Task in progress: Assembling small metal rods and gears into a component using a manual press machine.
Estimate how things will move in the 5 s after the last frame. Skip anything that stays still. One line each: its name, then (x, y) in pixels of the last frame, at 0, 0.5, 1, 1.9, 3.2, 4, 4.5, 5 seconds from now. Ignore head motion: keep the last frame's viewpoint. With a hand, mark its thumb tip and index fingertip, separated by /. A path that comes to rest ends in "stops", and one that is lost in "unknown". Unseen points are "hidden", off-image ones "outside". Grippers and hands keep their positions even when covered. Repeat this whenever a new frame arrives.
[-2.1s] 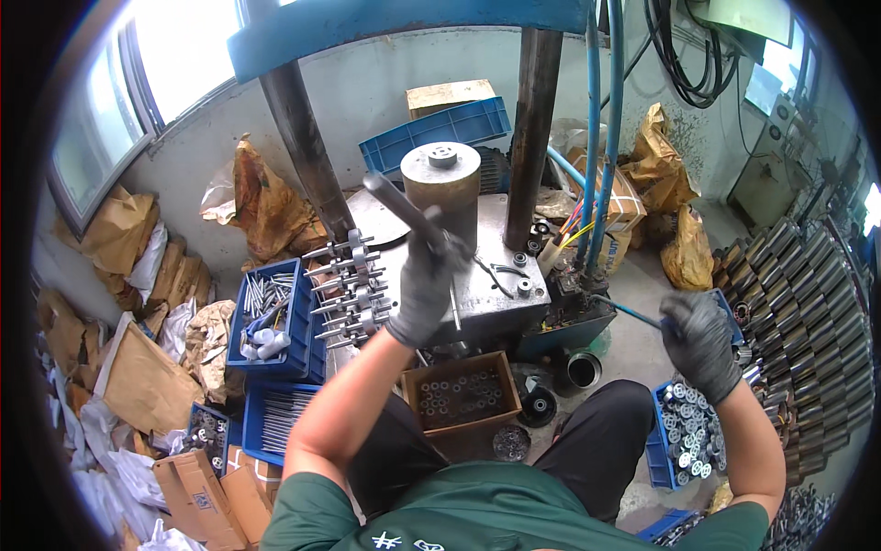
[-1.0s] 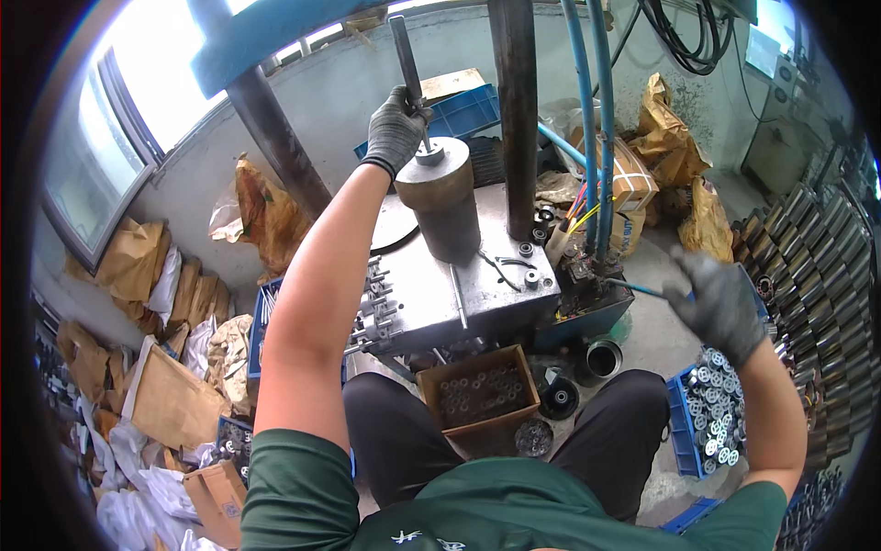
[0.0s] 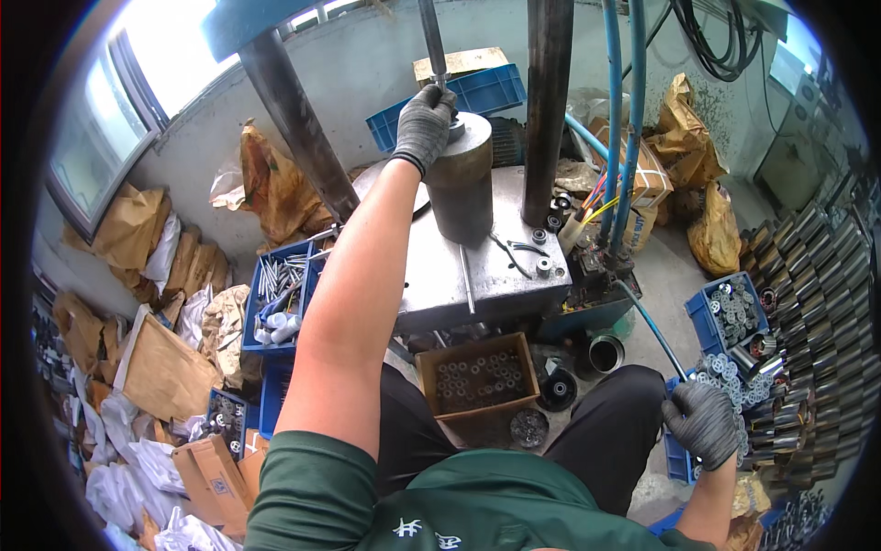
blue press lever with ball knob: (654, 328) (656, 330) (655, 328) (658, 319) (659, 328) (679, 287) (675, 232) (673, 234)
dark steel pressing sleeve: (431, 33) (435, 37) (437, 45) (436, 56) (438, 58) (436, 57) (428, 49) (464, 176)
thin steel rod: (442, 85) (444, 87) (447, 91) (444, 104) (447, 110) (446, 111) (442, 112) (500, 286)
round slotted metal gear: (454, 129) (454, 129) (454, 129) (454, 129) (454, 129) (454, 129) (452, 128) (509, 296)
left hand: (452, 92)/(452, 94) (454, 93)/(456, 94) (455, 94)/(456, 97) (426, 83)/(438, 86) (445, 90)/(450, 94) (445, 92)/(450, 91) (443, 92)/(448, 86) (487, 246)/(505, 251)
right hand: (667, 406)/(677, 405) (670, 403)/(681, 407) (673, 399)/(683, 405) (688, 387)/(682, 367) (679, 398)/(675, 385) (730, 245)/(731, 234) (690, 134)/(700, 136) (688, 143)/(695, 145)

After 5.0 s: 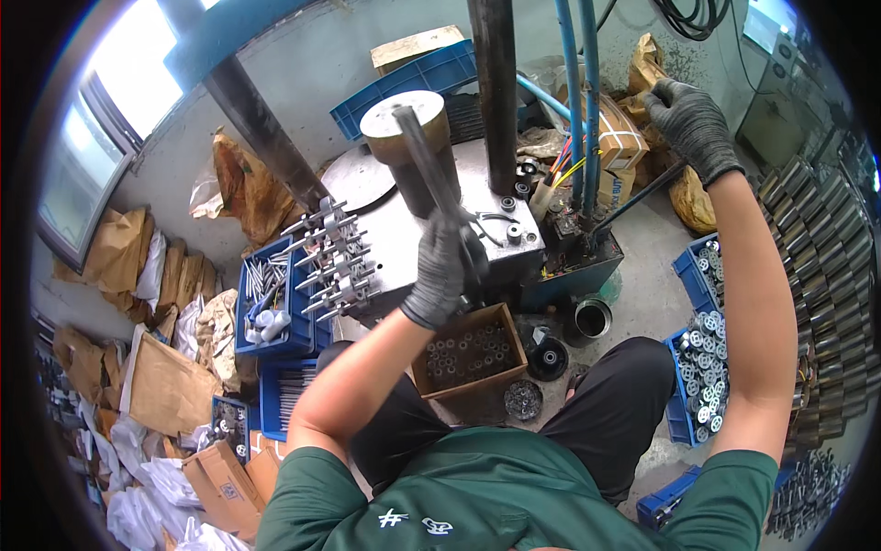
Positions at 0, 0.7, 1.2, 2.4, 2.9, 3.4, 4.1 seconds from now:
blue press lever with ball knob: (647, 190) (649, 222) (660, 276) stops
dark steel pressing sleeve: (420, 152) (459, 241) stops
thin steel rod: (465, 255) (485, 319) (356, 267) hidden hidden hidden hidden
round slotted metal gear: (472, 262) (493, 341) (380, 275) hidden hidden hidden hidden
thin steel rod: (438, 253) (438, 253) (438, 253) (438, 253) (461, 264) (506, 274) (511, 276)
left hand: (447, 216)/(468, 220) (481, 290)/(496, 308) (333, 254)/(336, 255) (450, 276)/(437, 260) (468, 278)/(477, 270) (512, 311)/(515, 297) (514, 314)/(511, 303)
right hand: (647, 94)/(657, 96) (678, 142)/(683, 138) (571, 307)/(569, 286) (520, 241)/(521, 234) (530, 233)/(533, 221) (521, 238)/(515, 230) (528, 240)/(517, 239)

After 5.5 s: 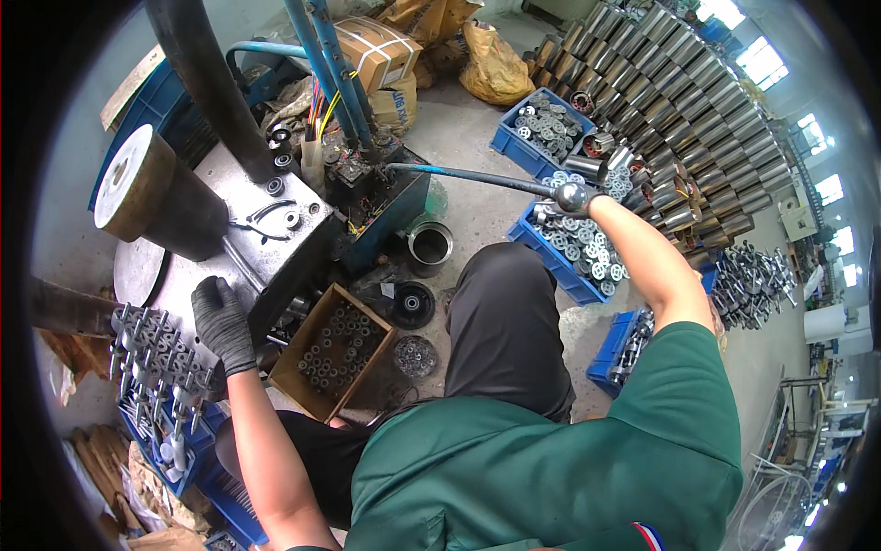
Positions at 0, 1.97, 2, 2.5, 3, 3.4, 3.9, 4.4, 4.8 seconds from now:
blue press lever with ball knob: (482, 176) (482, 176) (482, 176) (482, 176) (482, 176) (482, 176) (482, 176) (482, 176) (445, 176)
dark steel pressing sleeve: (244, 266) (244, 266) (244, 266) (244, 266) (244, 266) (244, 266) (244, 266) (240, 274) (215, 263)
thin steel rod: hidden hidden hidden hidden (312, 307) (302, 304) (306, 299) (299, 294) (283, 310)
round slotted metal gear: hidden hidden hidden (284, 271) (147, 203) (112, 153) (121, 164) (117, 173) (117, 173)
left hand: (219, 280)/(214, 280) (211, 295)/(206, 288) (210, 297)/(205, 289) (353, 329)/(348, 305) (353, 335)/(334, 306) (346, 320)/(338, 306) (311, 298)/(314, 286) (300, 289)/(302, 280) (284, 304)/(278, 297)
right hand: (548, 207)/(547, 200) (525, 211)/(534, 201) (514, 213)/(522, 199) (297, 312)/(276, 264) (160, 232)/(160, 159) (120, 167)/(130, 117) (120, 175)/(132, 134) (153, 140)/(147, 132) (478, 184)/(461, 175)

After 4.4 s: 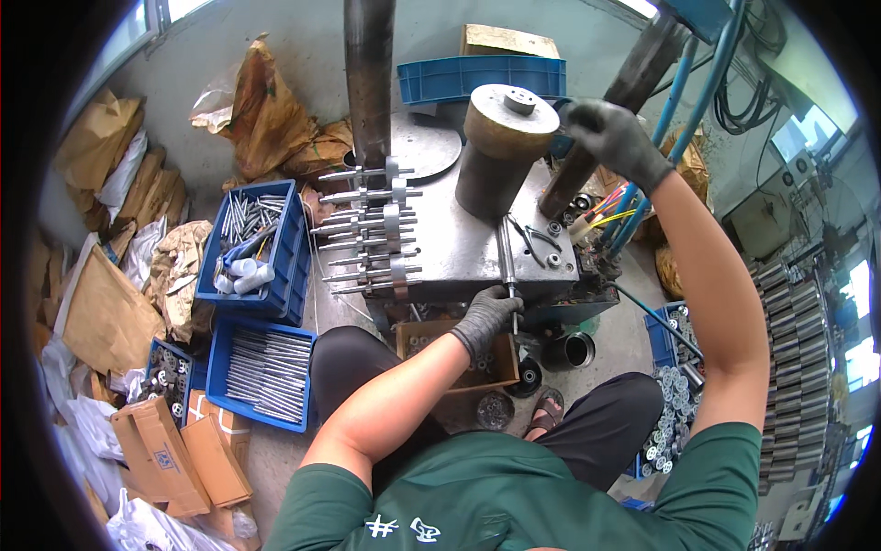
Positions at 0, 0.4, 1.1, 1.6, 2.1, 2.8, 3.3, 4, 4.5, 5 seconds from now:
blue press lever with ball knob: (658, 320) (657, 321) (672, 289) (671, 266) (645, 319) (632, 332) (632, 335) (632, 334) (668, 297) (655, 312)
dark steel pressing sleeve: (505, 252) (512, 231) outside outside outside (519, 6) (520, 15) (518, 22) stops
thin steel rod: (513, 303) (504, 302) (503, 59) (513, 73) (512, 72) (513, 58) (518, 64) (516, 66) (510, 72) (513, 76)
left hand: (520, 301)/(521, 298) (511, 299)/(508, 291) (504, 42)/(491, 31) (527, 54)/(519, 40) (525, 57)/(517, 42) (526, 63)/(521, 66) stops
right hand: (573, 130)/(568, 117) (690, 342)/(686, 331) (746, 250)/(754, 242) (733, 199)/(744, 191) (688, 349)/(693, 326) (654, 400)/(654, 397) (651, 401)/(658, 402) (653, 401)/(661, 401) (736, 276)/(745, 267) (723, 326)/(721, 300)

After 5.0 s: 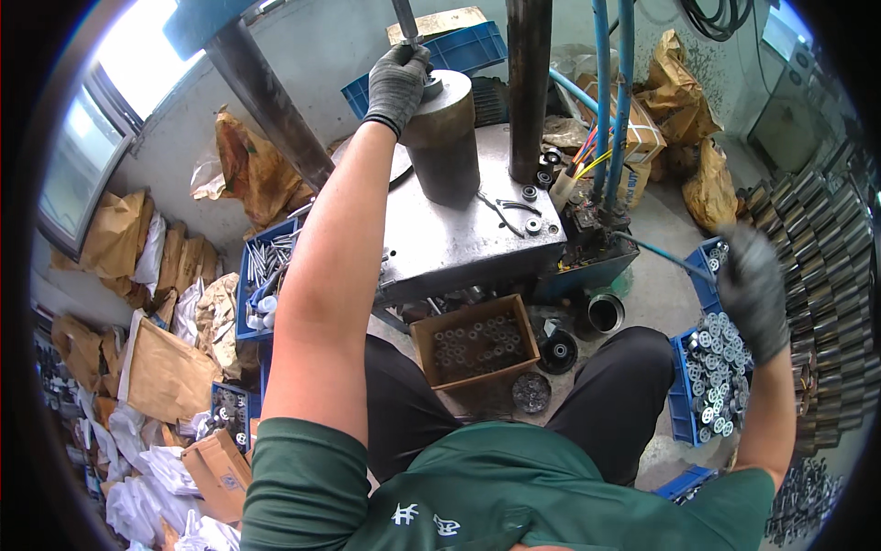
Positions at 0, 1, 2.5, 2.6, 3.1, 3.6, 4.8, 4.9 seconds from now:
blue press lever with ball knob: (668, 256) (660, 285) (658, 276) (659, 277) (661, 279) (682, 209) (674, 205) (676, 215)
dark steel pressing sleeve: (405, 18) (407, 23) (404, 29) (405, 30) (407, 29) (402, 26) (469, 232) (472, 231)
thin steel rod: (421, 63) (422, 67) (420, 71) (421, 71) (422, 71) (418, 71) (489, 288) (490, 291)
round slotted metal gear: (431, 88) (431, 88) (431, 88) (431, 88) (431, 88) (431, 88) (493, 297) (495, 298)
left hand: (425, 49)/(425, 48) (424, 43)/(425, 50) (415, 47)/(422, 55) (415, 47)/(422, 55) (416, 47)/(422, 54) (418, 46)/(421, 47) (479, 257)/(492, 266) (481, 255)/(496, 269)
right hand: (738, 259)/(724, 225) (683, 361)/(681, 353) (688, 347)/(684, 334) (692, 344)/(688, 328) (693, 354)/(682, 343) (716, 127)/(717, 116) (704, 121)/(708, 117) (716, 140)/(720, 132)

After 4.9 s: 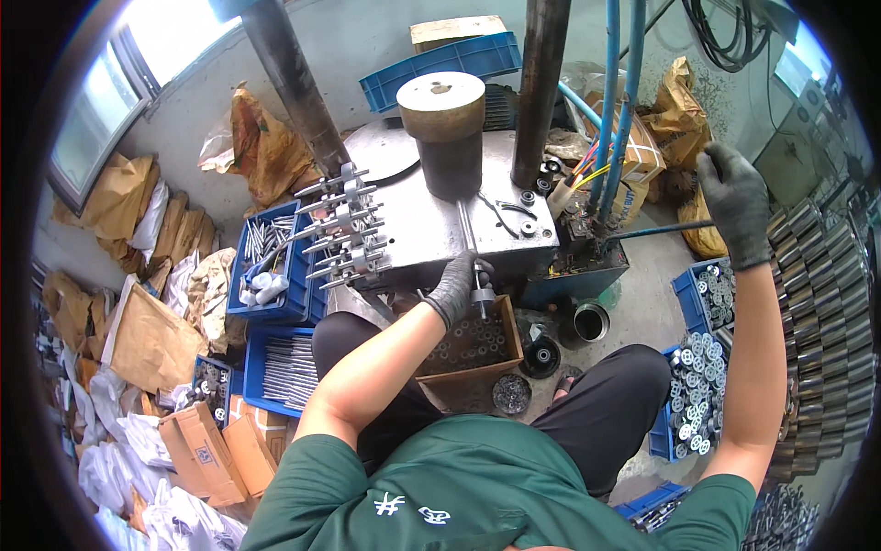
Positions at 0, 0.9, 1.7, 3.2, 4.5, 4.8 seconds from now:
blue press lever with ball knob: (663, 229) (665, 282) stops
thin steel rod: (479, 287) (340, 245) hidden hidden hidden hidden
round slotted metal gear: (483, 295) (354, 245) hidden hidden hidden hidden
thin steel rod: hidden hidden hidden (241, 362) (528, 276) (525, 277)
left hand: (473, 252)/(486, 266) (310, 249)/(315, 248) (303, 374)/(300, 374) (249, 373)/(254, 367) (535, 307)/(540, 295) (532, 307)/(536, 293)
right hand: (704, 156)/(708, 149) (569, 321)/(563, 313) (578, 305)/(574, 298) (543, 252)/(532, 237) (539, 233)/(528, 234) (533, 235)/(523, 240)

